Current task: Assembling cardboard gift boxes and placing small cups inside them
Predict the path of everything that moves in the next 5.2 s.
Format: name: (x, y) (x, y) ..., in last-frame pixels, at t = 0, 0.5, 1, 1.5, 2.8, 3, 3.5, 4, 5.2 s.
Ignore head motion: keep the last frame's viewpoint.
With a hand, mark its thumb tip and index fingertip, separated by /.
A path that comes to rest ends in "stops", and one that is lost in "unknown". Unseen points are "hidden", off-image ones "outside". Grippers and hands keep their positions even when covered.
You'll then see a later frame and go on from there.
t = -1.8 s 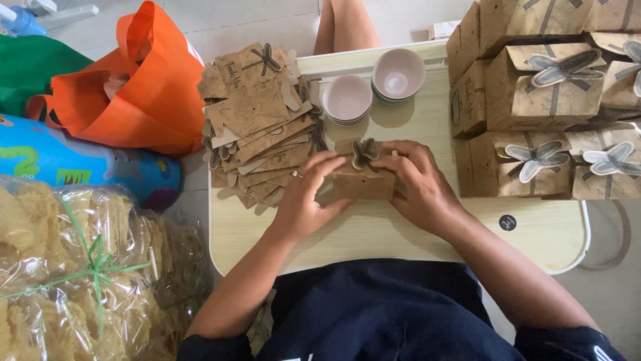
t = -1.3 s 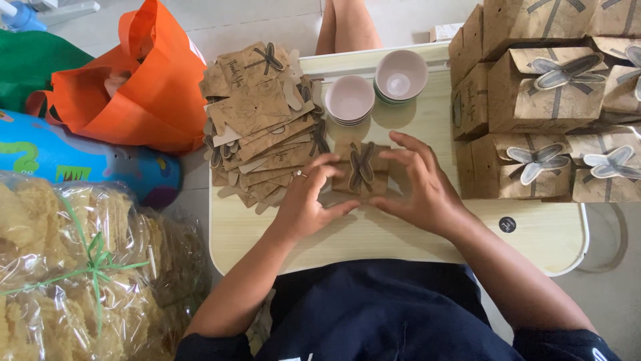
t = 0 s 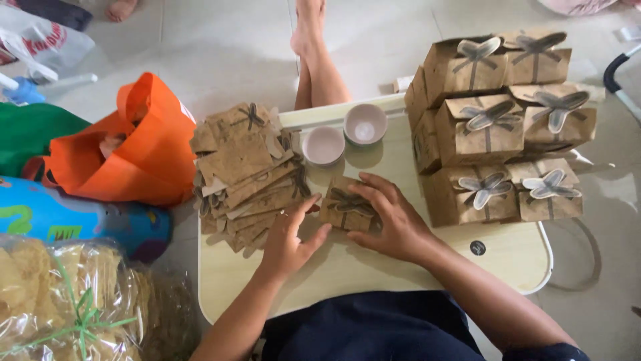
assembled kraft gift box with bow: (350, 206) (347, 204) (349, 204) (348, 205) (340, 205) (339, 206) (336, 200) (340, 211) (347, 211)
left hand: (331, 228)/(321, 195) (334, 227)/(323, 200) (335, 224)/(325, 198) (333, 228)/(320, 192) (337, 243)/(310, 182) (334, 245)/(309, 185) (334, 239)/(303, 184) (330, 228)/(312, 185) (342, 251)/(318, 188)
right hand: (351, 238)/(349, 184) (350, 233)/(348, 182) (350, 233)/(348, 183) (350, 234)/(349, 183) (359, 227)/(347, 187) (359, 225)/(351, 180) (358, 225)/(363, 178) (357, 215)/(364, 177) (351, 220)/(353, 179)

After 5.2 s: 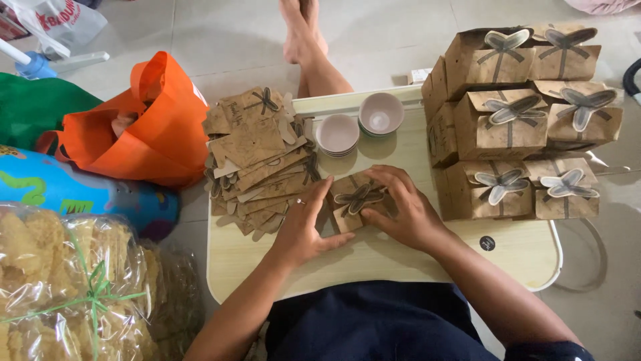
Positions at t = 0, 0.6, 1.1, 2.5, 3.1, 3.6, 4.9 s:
assembled kraft gift box with bow: (361, 201) (346, 196) (344, 209) (349, 198) (350, 200) (353, 206) (346, 221)
left hand: (353, 240)/(332, 176) (347, 226)/(316, 169) (327, 204)/(317, 176) (352, 225)/(335, 178) (346, 218)/(338, 185) (345, 218)/(340, 199) (343, 220)/(332, 221)
right hand: (363, 210)/(367, 169) (359, 223)/(366, 169) (370, 219)/(371, 175) (365, 204)/(364, 185) (366, 201)/(366, 184) (367, 204)/(365, 186) (363, 215)/(360, 201)

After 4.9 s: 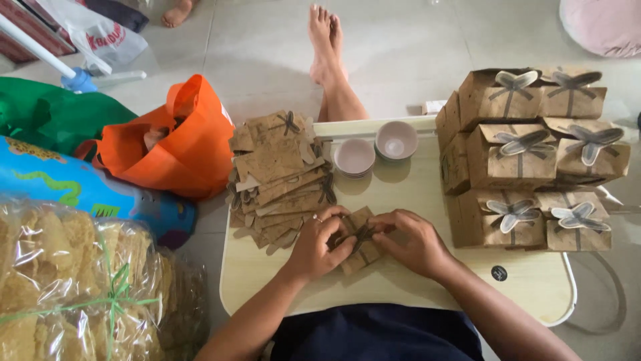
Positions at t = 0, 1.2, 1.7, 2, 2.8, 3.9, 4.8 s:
assembled kraft gift box with bow: (359, 241) (352, 241) (353, 241) (354, 250) (618, 214) (576, 217) (576, 217)
left hand: (356, 239)/(346, 240) (355, 235)/(348, 236) (355, 232)/(348, 230) (361, 254)/(352, 220) (375, 287)/(378, 276) (374, 289)/(377, 278) (368, 285)/(378, 274)
right hand: (375, 236)/(373, 222) (366, 249)/(362, 245) (359, 271)/(353, 234) (356, 284)/(359, 237) (598, 225)/outside (592, 244)/(618, 241) (358, 281)/(349, 259)

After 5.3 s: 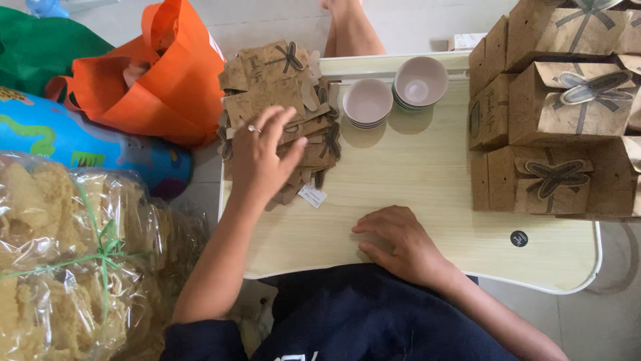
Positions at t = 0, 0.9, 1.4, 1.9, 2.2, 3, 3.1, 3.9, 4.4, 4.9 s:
foldable kraft gift box blank with window: (265, 85) (265, 85) (265, 85) (263, 100) (263, 100) (272, 93) (278, 97) (365, 155) (370, 162) (373, 168)
left hand: (303, 139)/(294, 110) (299, 145)/(276, 112) (298, 144)/(275, 114) (297, 143)/(276, 113) (298, 144)/(275, 113) (289, 131)/(289, 117) (291, 138)/(295, 126) (324, 145)/(327, 163) (332, 152)/(328, 168) (338, 158)/(334, 170)
right hand: (359, 244)/(355, 231) (358, 244)/(354, 232) (358, 243)/(352, 232) (357, 244)/(353, 233) (357, 244)/(353, 233) (358, 245)/(353, 234) (360, 244)/(355, 233) (401, 168)/(409, 142) (403, 168)/(409, 149) (401, 171)/(408, 150)

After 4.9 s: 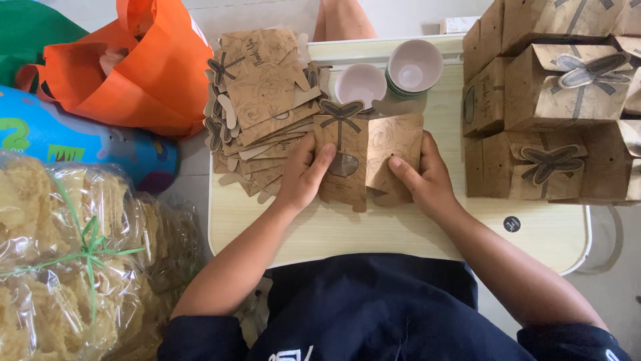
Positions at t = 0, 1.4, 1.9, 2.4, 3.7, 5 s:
left hand: (331, 146)/(328, 158) (339, 152)/(333, 162) (341, 151)/(339, 156) (345, 151)/(342, 154) (323, 152)/(333, 171) (316, 161)/(335, 116)
right hand: (396, 158)/(402, 137) (388, 164)/(396, 140) (387, 165)/(395, 143) (387, 165)/(394, 140) (405, 149)/(409, 127) (428, 138)/(419, 116)

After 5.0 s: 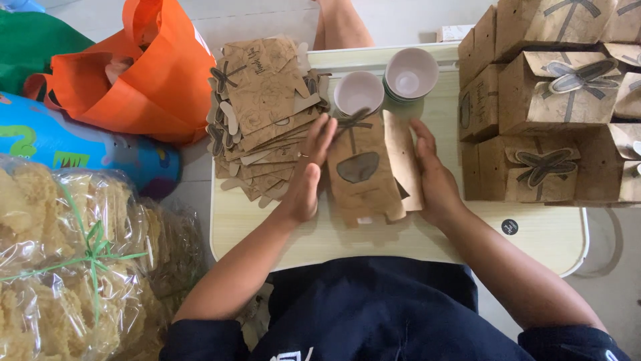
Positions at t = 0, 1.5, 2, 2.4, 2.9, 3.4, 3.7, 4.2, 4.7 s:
foldable kraft gift box blank with window: (373, 166) (361, 176) (374, 164) (371, 162) (379, 162) (369, 178) (371, 177) (366, 169) (376, 163)
left hand: (314, 165)/(332, 121) (359, 215)/(331, 130) (362, 215)/(335, 124) (373, 211)/(350, 132) (370, 218)/(345, 129) (361, 222)/(323, 128) (370, 218)/(339, 132) (367, 212)/(337, 131) (378, 207)/(339, 120)
right hand: (424, 142)/(415, 121) (398, 189)/(389, 138) (403, 176)/(405, 126) (403, 171)/(411, 137) (410, 164)/(410, 136) (415, 154)/(400, 135) (401, 164)/(397, 141) (391, 162)/(407, 138) (399, 157)/(405, 137)

